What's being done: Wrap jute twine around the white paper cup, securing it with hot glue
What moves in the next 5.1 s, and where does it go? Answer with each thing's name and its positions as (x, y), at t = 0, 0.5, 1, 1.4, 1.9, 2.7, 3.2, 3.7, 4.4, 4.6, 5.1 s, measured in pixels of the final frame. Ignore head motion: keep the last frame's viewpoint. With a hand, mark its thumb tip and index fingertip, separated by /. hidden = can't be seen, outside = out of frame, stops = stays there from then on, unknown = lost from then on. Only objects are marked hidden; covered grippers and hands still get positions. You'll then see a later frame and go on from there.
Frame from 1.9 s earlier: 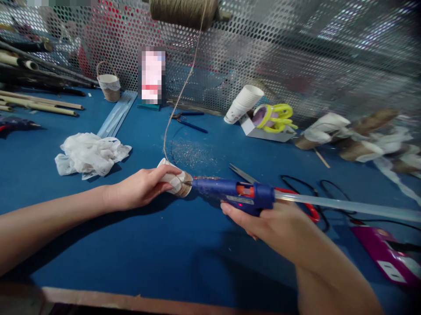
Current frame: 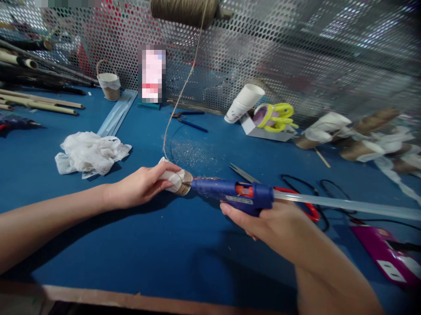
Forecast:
white paper cup wrapped with twine: (177, 179) (177, 181) (176, 182) (176, 183) (176, 180) (175, 180) (174, 182) (181, 196) (182, 197) (184, 199) (185, 201)
blue hot glue gun: (236, 192) (235, 185) (231, 181) (229, 180) (235, 186) (250, 167) (231, 145) (230, 150) stops
jute twine strand: (174, 110) (174, 110) (174, 110) (174, 110) (174, 110) (174, 110) (174, 110) (177, 102) (188, 115) (182, 113) (183, 114)
left hand: (171, 182)/(179, 171) (169, 186)/(178, 176) (169, 187)/(179, 177) (170, 187)/(180, 179) (169, 183)/(177, 173) (168, 181)/(175, 171) (168, 184)/(175, 174) (174, 201)/(186, 192) (172, 199)/(184, 173) (173, 202)/(189, 176) (172, 206)/(192, 179)
right hand: (230, 204)/(223, 211) (220, 201)/(247, 225) (216, 192)/(241, 213) (216, 192)/(239, 213) (221, 198)/(242, 219) (231, 180)/(230, 183) (228, 145)/(233, 156) (167, 158)/(159, 170) (195, 158)/(193, 161) (193, 160)/(190, 164) (188, 165)/(185, 171)

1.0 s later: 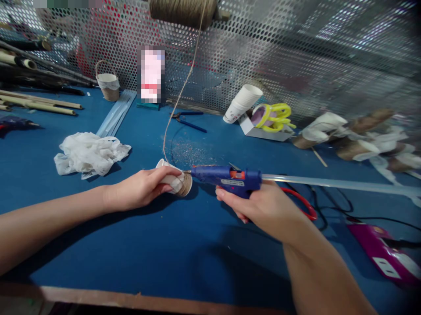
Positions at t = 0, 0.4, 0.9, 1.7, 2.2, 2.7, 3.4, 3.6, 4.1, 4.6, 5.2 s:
white paper cup wrapped with twine: (176, 180) (177, 180) (176, 178) (175, 178) (175, 180) (182, 193) (183, 194) (184, 196) (185, 197) (187, 199) (184, 188)
blue hot glue gun: (230, 178) (228, 177) (233, 183) (248, 164) (230, 144) (228, 149) stops
jute twine strand: (173, 110) (173, 110) (173, 110) (173, 110) (173, 110) (178, 103) (188, 114) (183, 113) (183, 113) (188, 112) (182, 111)
left hand: (169, 184)/(179, 175) (171, 185)/(180, 177) (170, 181)/(178, 171) (169, 179)/(175, 169) (169, 182)/(176, 172) (174, 198)/(186, 189) (173, 196)/(185, 171) (174, 199)/(189, 173) (173, 202)/(192, 176) (172, 202)/(191, 176) (172, 197)/(192, 172)
right hand: (215, 189)/(239, 209) (215, 189)/(238, 208) (220, 195)/(240, 214) (230, 177)/(229, 181) (227, 144)/(231, 155) (168, 157)/(160, 168) (195, 156)/(193, 159) (193, 158)/(190, 162) (188, 163)/(185, 169) (192, 161)/(190, 167) (195, 155)/(187, 163)

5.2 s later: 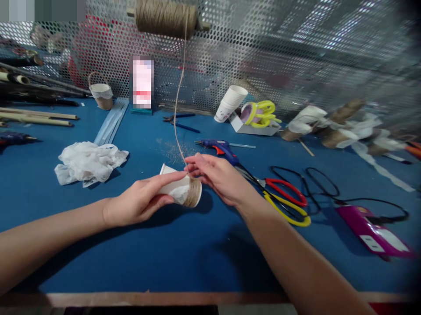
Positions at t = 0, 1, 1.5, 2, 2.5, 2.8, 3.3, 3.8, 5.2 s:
white paper cup wrapped with twine: (182, 188) (176, 191) (180, 195) (183, 208) (177, 190) (176, 184) (171, 175) stops
blue hot glue gun: (221, 149) (221, 149) (221, 149) (221, 149) (222, 147) (224, 141) (226, 172) (221, 180) (221, 182)
jute twine strand: (175, 117) (175, 114) (181, 114) (179, 114) (170, 107) stops
left hand: (172, 197)/(189, 173) (171, 193)/(184, 176) (174, 202)/(189, 188) (177, 211)/(188, 195) (172, 194)/(182, 181) (171, 190)/(180, 175) (169, 182)/(175, 167) stops
right hand: (190, 156)/(184, 165) (183, 166)/(177, 170) (177, 169)/(176, 170) (170, 177)/(169, 179) (224, 152)/(228, 152) (224, 154)/(226, 149) (214, 184)/(217, 189) (215, 187)/(206, 193) (233, 187)/(212, 192)

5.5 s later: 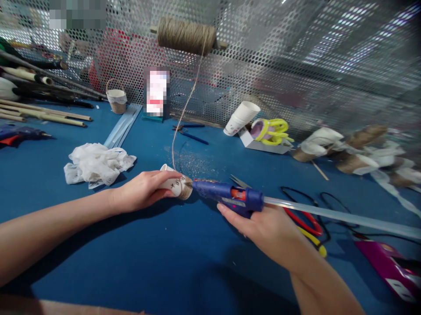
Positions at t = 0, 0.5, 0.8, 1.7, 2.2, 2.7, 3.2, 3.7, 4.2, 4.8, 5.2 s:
white paper cup wrapped with twine: (177, 185) (178, 186) (177, 185) (178, 186) (177, 186) (178, 185) (178, 186) (177, 184) (176, 185) (180, 192) (184, 198)
blue hot glue gun: (231, 196) (231, 193) (231, 196) (228, 186) (231, 199) (232, 188) (232, 188) (241, 187) (234, 155) (234, 162) (234, 162)
jute twine strand: (182, 117) (182, 117) (182, 117) (182, 117) (182, 117) (182, 117) (182, 117) (182, 117) (182, 117) (188, 112) (210, 124)
left hand: (173, 191)/(181, 177) (174, 192)/(181, 177) (174, 192)/(181, 177) (172, 193)/(182, 180) (174, 192)/(182, 179) (173, 193)/(182, 180) (173, 194)/(182, 181) (172, 190)/(179, 177) (172, 191)/(178, 178) (175, 203)/(185, 188) (180, 206)/(186, 185)
right hand: (236, 203)/(216, 205) (224, 197)/(213, 198) (229, 204)/(215, 206) (218, 195)/(235, 215) (226, 202)/(218, 211) (217, 200)/(234, 216) (216, 199)/(234, 213) (225, 201)/(230, 206) (232, 155)/(240, 169) (177, 165)/(174, 174) (210, 170)/(208, 175)

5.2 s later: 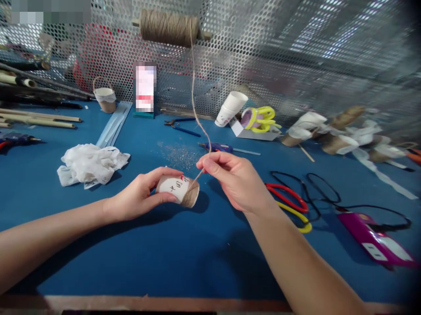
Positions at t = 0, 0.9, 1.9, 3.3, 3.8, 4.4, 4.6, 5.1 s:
white paper cup wrapped with twine: (179, 189) (184, 197) (186, 197) (173, 174) (174, 185) (181, 199) (182, 209) (176, 210)
jute twine strand: (196, 116) (193, 117) (194, 115) (173, 104) (180, 108) (179, 109) (178, 108) (186, 115)
left hand: (175, 197)/(180, 177) (178, 211)/(186, 192) (179, 213)/(187, 200) (171, 182)/(174, 164) (172, 181)/(176, 170) (176, 196)/(188, 184) (177, 205)/(185, 197) (177, 201)/(178, 200)
right hand: (200, 160)/(199, 165) (189, 171)/(192, 180) (190, 173)/(192, 182) (182, 180)/(187, 165) (182, 174)/(179, 173) (172, 174)/(166, 172) (171, 184)/(166, 181) (187, 108)/(182, 110)

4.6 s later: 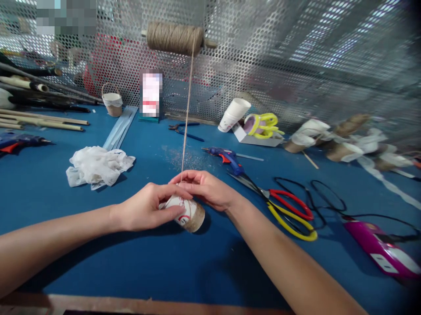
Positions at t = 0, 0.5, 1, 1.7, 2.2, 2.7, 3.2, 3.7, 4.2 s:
white paper cup wrapped with twine: (186, 213) (180, 214) (185, 227) (176, 194) stops
blue hot glue gun: (227, 157) (227, 157) (227, 157) (227, 157) (228, 155) (239, 181) (226, 197) (228, 203) (228, 204)
jute twine strand: (187, 116) (192, 121) (162, 121) (177, 120) stops
spool of jute twine: (175, 38) (175, 38) (178, 28) (177, 42) stops
left hand: (182, 208)/(190, 200) (182, 204)/(183, 203) (185, 214)/(189, 213) (175, 191)/(176, 188) (172, 185)/(175, 185) stops
right hand: (176, 187)/(171, 185) (192, 115)/(188, 116) (182, 200)/(179, 207) (228, 154)/(225, 153) (230, 164)/(231, 164) (226, 196)/(221, 197) (217, 207)/(218, 213) (221, 214)/(221, 216) (221, 217)/(222, 218)

